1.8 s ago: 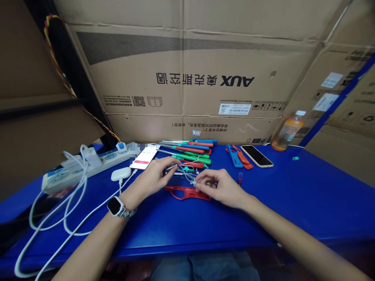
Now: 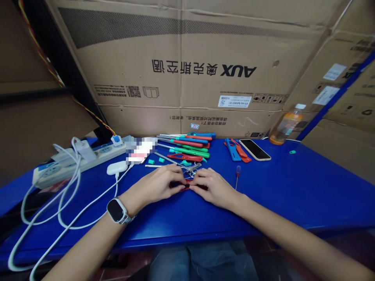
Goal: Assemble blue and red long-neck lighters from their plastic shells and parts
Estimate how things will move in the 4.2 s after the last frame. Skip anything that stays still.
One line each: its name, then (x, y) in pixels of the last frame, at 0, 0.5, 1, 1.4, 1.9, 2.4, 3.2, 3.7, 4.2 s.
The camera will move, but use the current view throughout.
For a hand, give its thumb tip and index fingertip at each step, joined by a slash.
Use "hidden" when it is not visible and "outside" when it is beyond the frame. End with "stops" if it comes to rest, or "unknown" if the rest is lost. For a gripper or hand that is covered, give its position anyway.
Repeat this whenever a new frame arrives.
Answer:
red lighter shell half: (187, 186) (190, 186) (193, 186) (193, 186) (195, 186) (194, 185) (191, 185) (191, 185) (188, 185)
metal lighter neck tube with wires: (168, 172) (153, 182) (134, 193) (135, 194) (136, 193) (134, 194) hidden hidden (174, 182)
left hand: (184, 185)/(186, 187) (182, 189)/(184, 194) (188, 191)/(185, 195) (188, 191)/(186, 195) (189, 190)/(192, 189) (189, 189)/(193, 190) (188, 186)/(183, 188) (189, 181)/(187, 182) (183, 189)/(184, 182)
right hand: (191, 188)/(191, 190) (194, 189)/(192, 192) (193, 180)/(192, 180) (196, 184)/(198, 186) (198, 182)/(197, 183) (195, 171)/(193, 170) (194, 185)/(192, 184) (194, 182)/(191, 179) (193, 184)/(189, 183)

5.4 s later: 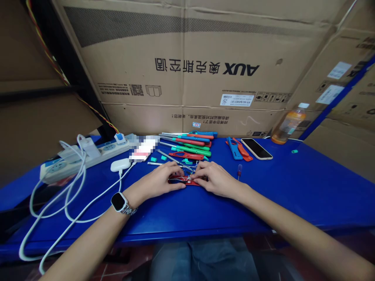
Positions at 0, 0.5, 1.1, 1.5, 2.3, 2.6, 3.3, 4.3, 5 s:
left hand: (185, 185)/(184, 179) (187, 185)/(191, 177) (187, 186)/(189, 178) (187, 185)/(190, 178) (186, 186)/(190, 176) (188, 186)/(190, 178) (177, 178)/(180, 178) (179, 175)/(181, 179) (179, 175)/(179, 179)
right hand: (194, 180)/(190, 180) (194, 180)/(190, 181) (195, 179)/(194, 182) (194, 179)/(192, 181) (192, 179)/(192, 181) (193, 178)/(193, 181) (189, 177)/(189, 173) (189, 177)/(187, 180) (192, 176)/(188, 179)

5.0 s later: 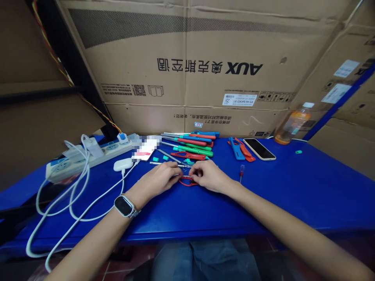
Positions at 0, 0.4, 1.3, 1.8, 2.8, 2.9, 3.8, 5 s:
left hand: (181, 176)/(181, 180) (181, 177)/(180, 181) (179, 179)/(183, 181) (179, 178)/(181, 178) (177, 176)/(181, 178) (177, 177)/(181, 177) (179, 178)/(178, 177) (174, 182)/(175, 181)
right hand: (194, 177)/(190, 180) (197, 176)/(194, 179) (198, 175)/(195, 179) (198, 176)/(196, 179) (199, 175)/(196, 178) (198, 175)/(196, 178) (182, 177)/(181, 180) (179, 180)/(180, 182)

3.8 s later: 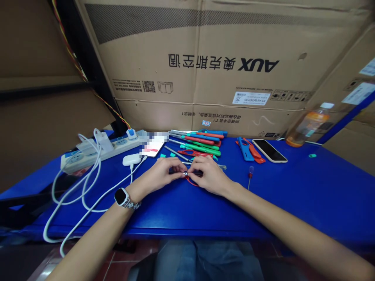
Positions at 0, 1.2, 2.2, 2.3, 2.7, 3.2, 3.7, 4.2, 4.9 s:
red lighter shell half: (193, 179) (194, 179) (202, 180) (202, 180) (205, 178) stops
right hand: (189, 174)/(188, 177) (186, 177)/(187, 179) (188, 180)/(186, 181) stops

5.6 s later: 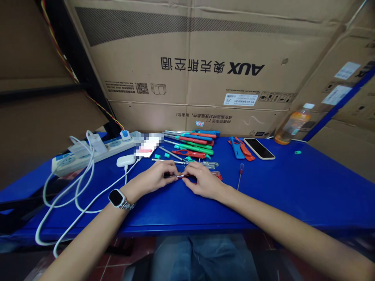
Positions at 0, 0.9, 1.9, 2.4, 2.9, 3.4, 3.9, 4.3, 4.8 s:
metal lighter neck tube with wires: (173, 176) (173, 177) (175, 176) (151, 178) (150, 178) (150, 177) (151, 175) (155, 175) (155, 175)
left hand: (179, 177)/(180, 180) (179, 177)/(178, 181) (186, 177)/(186, 174) (187, 176)/(191, 177) (186, 178)/(189, 179) (187, 178)/(191, 177) (196, 174)/(198, 172) (205, 174)/(201, 176) (202, 181)/(202, 173)
right hand: (184, 179)/(184, 179) (184, 179)/(183, 181) (208, 175)/(204, 174) (210, 175)/(205, 176) (209, 176)/(204, 176) (208, 176)/(205, 176) (209, 176)/(204, 174) (210, 174)/(205, 172) (211, 176)/(206, 175)

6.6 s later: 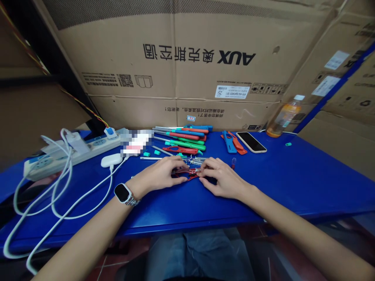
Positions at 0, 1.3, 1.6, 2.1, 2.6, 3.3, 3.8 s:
left hand: (186, 178)/(189, 172) (183, 173)/(184, 174) (180, 172)/(185, 174) (181, 172)/(183, 175) (181, 172)/(182, 175) (181, 171)/(180, 177) (178, 172)/(180, 176)
right hand: (201, 178)/(199, 180) (190, 171)/(191, 174) (190, 171)/(190, 173) (194, 168)/(193, 172) stops

